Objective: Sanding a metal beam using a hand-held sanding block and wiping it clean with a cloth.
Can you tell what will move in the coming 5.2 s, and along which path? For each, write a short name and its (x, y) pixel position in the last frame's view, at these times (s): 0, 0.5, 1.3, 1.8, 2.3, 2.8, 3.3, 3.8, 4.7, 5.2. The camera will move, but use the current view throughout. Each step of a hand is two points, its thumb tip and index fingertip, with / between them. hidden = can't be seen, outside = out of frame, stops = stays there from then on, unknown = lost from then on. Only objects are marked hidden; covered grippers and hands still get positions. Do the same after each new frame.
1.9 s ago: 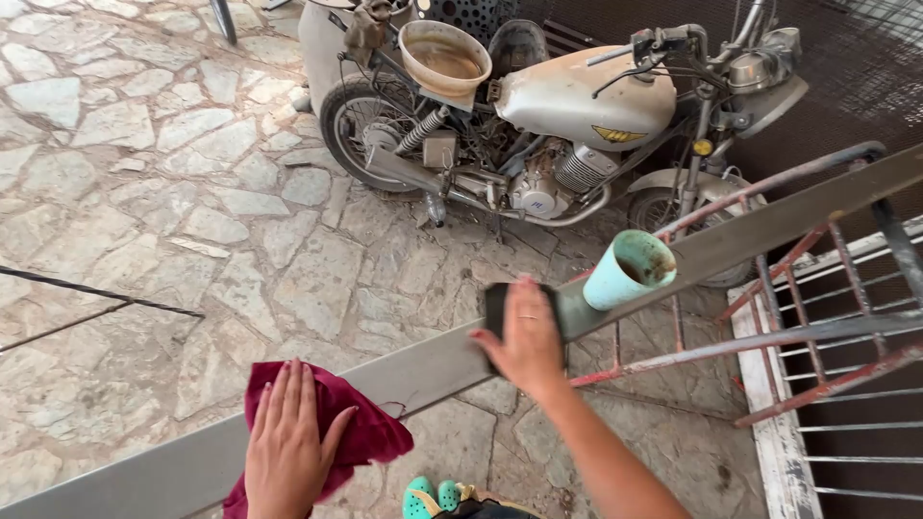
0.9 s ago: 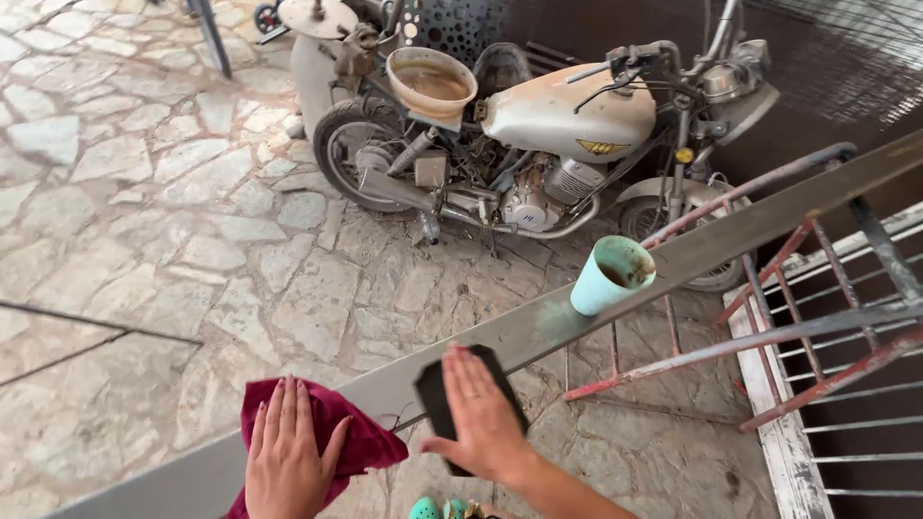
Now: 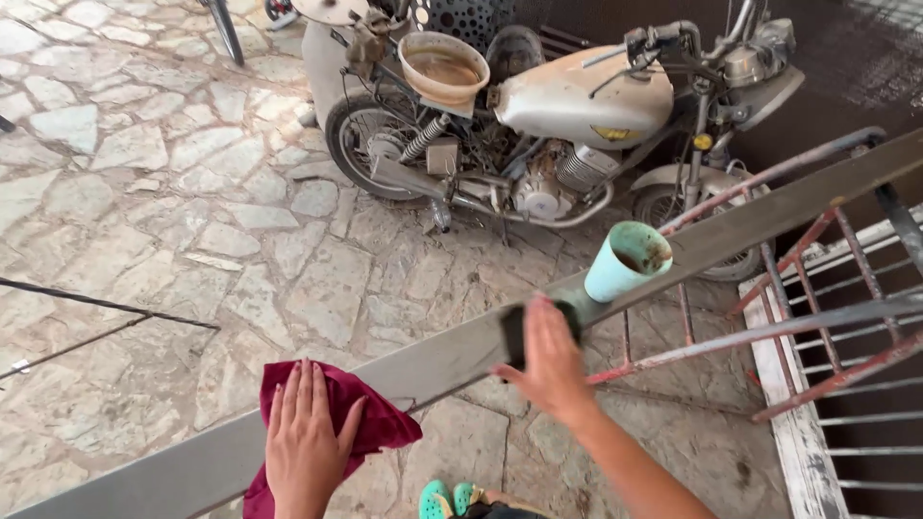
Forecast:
black sandpaper sheet: (541, 334) (495, 392) (449, 368) (452, 388) (478, 365) (552, 336) (513, 368) (566, 326) (573, 341) (542, 332)
dark red cloth: (332, 425) (330, 425) (325, 424) (325, 423) (330, 422) (333, 418) (341, 421) stops
left hand: (364, 406)/(315, 364) (365, 402)/(315, 364) (362, 398)/(315, 363) (355, 398)/(317, 363) (347, 396)/(319, 364) (359, 393)/(321, 359) (364, 384)/(323, 357) (371, 378)/(327, 363) stops
right hand: (492, 372)/(526, 302) (447, 439)/(471, 345) (397, 410)/(419, 329) (398, 441)/(414, 346) (423, 398)/(452, 324) (493, 367)/(529, 295) (467, 436)/(476, 332) (527, 383)/(528, 300) (536, 386)/(533, 311) (524, 352)/(499, 317)

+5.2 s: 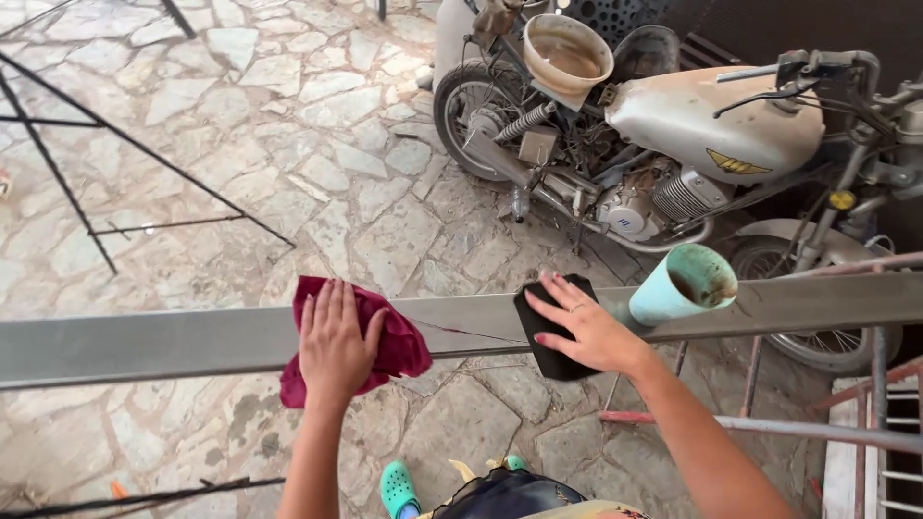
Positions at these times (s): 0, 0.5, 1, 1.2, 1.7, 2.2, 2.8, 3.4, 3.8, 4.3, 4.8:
black sandpaper sheet: (562, 326) (534, 324) (554, 340) (575, 336) (577, 334) (522, 342) (541, 331) (548, 333) (508, 349) (540, 328) (565, 337)
right hand: (538, 338)/(525, 298) (518, 324)/(546, 293) (473, 378)/(515, 316) (502, 367)/(541, 296) (491, 351)/(544, 291) (428, 387)/(484, 302) (456, 374)/(497, 293) (454, 351)/(515, 285) (420, 402)/(463, 319) (452, 353)/(502, 288) (479, 372)/(527, 302)

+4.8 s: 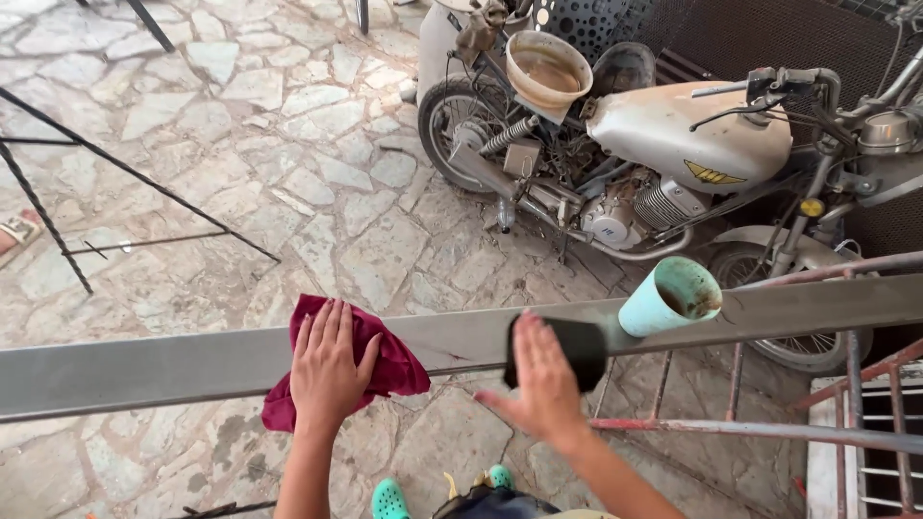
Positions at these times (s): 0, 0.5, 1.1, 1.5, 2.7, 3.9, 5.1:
black sandpaper sheet: (557, 353) (562, 347) (580, 356) (547, 347) (462, 352) (486, 356) (453, 356)
dark red cloth: (345, 360) (342, 359) (341, 358) (166, 430) (270, 369) stops
left hand: (379, 339)/(346, 303) (379, 338)/(346, 302) (343, 339)/(344, 312) (45, 463)/(58, 432) (285, 346)/(268, 316) (289, 344)/(270, 313) (282, 347)/(266, 318)
right hand: (473, 390)/(519, 319) (479, 367)/(525, 302) (495, 387)/(537, 317) (455, 371)/(506, 303) (383, 426)/(409, 327) (396, 406)/(437, 319) (365, 410)/(412, 319)

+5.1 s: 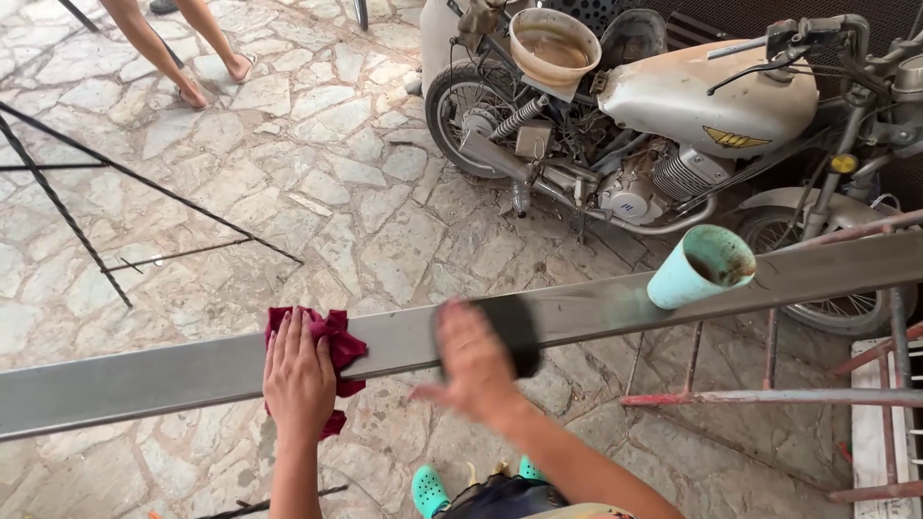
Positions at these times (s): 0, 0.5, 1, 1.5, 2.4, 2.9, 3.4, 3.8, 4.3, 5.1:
black sandpaper sheet: (487, 339) (449, 347) (470, 361) (483, 365) (544, 316) (555, 325) (829, 213) (733, 248) (720, 260) outside
dark red cloth: (316, 360) (313, 359) (308, 356) (307, 356) (323, 359) (373, 351) (536, 324) (561, 322) (570, 320) (574, 315)
mint green plastic cup: (701, 267) (701, 267) (701, 267) (701, 267) (701, 267) (701, 267) (701, 267) (701, 267) (714, 265) (901, 247)
left hand: (322, 341)/(304, 315) (321, 339)/(304, 313) (318, 337)/(297, 309) (318, 337)/(299, 311) (335, 342)/(309, 308) (390, 335)/(361, 301) (570, 314)/(544, 280) (596, 314)/(571, 281) (597, 310)/(575, 276) (601, 308)/(580, 273)
right hand: (406, 396)/(444, 306) (362, 402)/(398, 320) (385, 417)/(430, 330) (404, 425)/(445, 342) (456, 344)/(504, 277) (545, 360)/(537, 328) outside/(891, 180) (731, 232)/(727, 214) (696, 296)/(699, 245) (886, 244)/outside

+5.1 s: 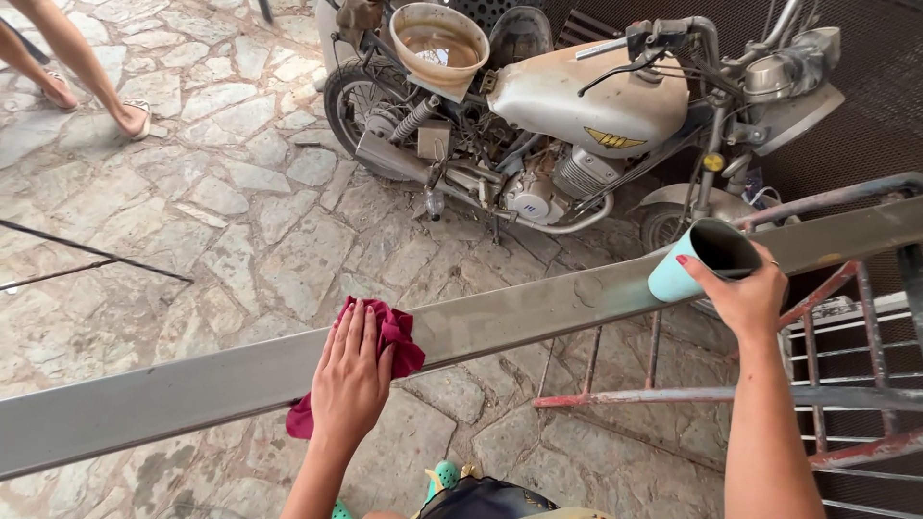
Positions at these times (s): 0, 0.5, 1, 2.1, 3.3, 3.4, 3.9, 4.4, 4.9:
black sandpaper sheet: (724, 249) (724, 248) (711, 221) (453, 337) (341, 338) (371, 335) (390, 335) (408, 334) (405, 335)
dark red cloth: (361, 358) (444, 346) (243, 399) (237, 392) (237, 397) (235, 396) (239, 394) stops
left hand: (392, 348)/(372, 308) (478, 333)/(452, 298) (226, 364)/(199, 343) (226, 367)/(199, 343) (231, 367)/(196, 345) stops
right hand: (687, 260)/(725, 244) (717, 237)/(733, 238) (686, 220)/(698, 205) (400, 347)/(444, 296) (286, 361)/(313, 305) (313, 345)/(346, 300) (336, 349)/(365, 300) (344, 372)/(386, 300) (339, 389)/(381, 305)

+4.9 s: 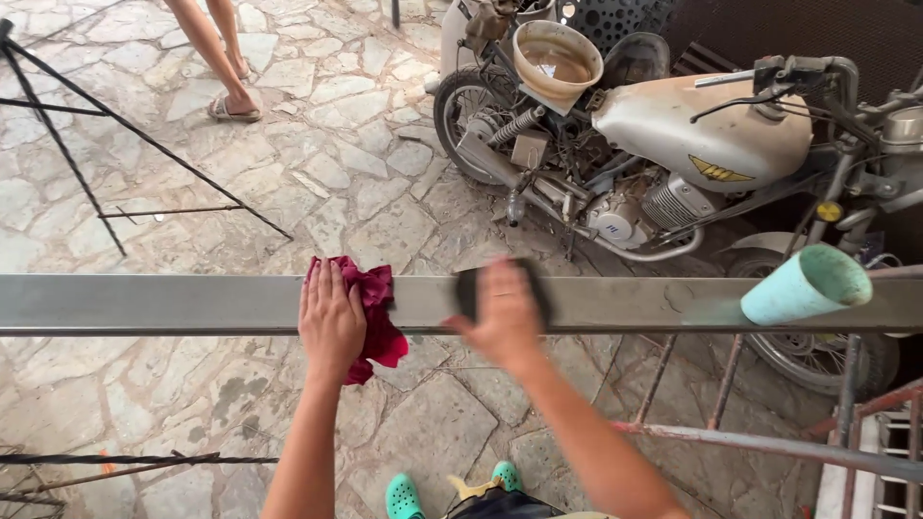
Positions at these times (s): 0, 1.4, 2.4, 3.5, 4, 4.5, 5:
black sandpaper sheet: (502, 296) (471, 293) (434, 318) (457, 337) (590, 330) (625, 327) (573, 310)
right hand: (439, 327)/(485, 266) (417, 317)/(452, 272) (376, 379)/(407, 294) (391, 407)/(424, 310) (519, 352)/(578, 297) (560, 323)/(619, 287) (508, 320)/(565, 277)

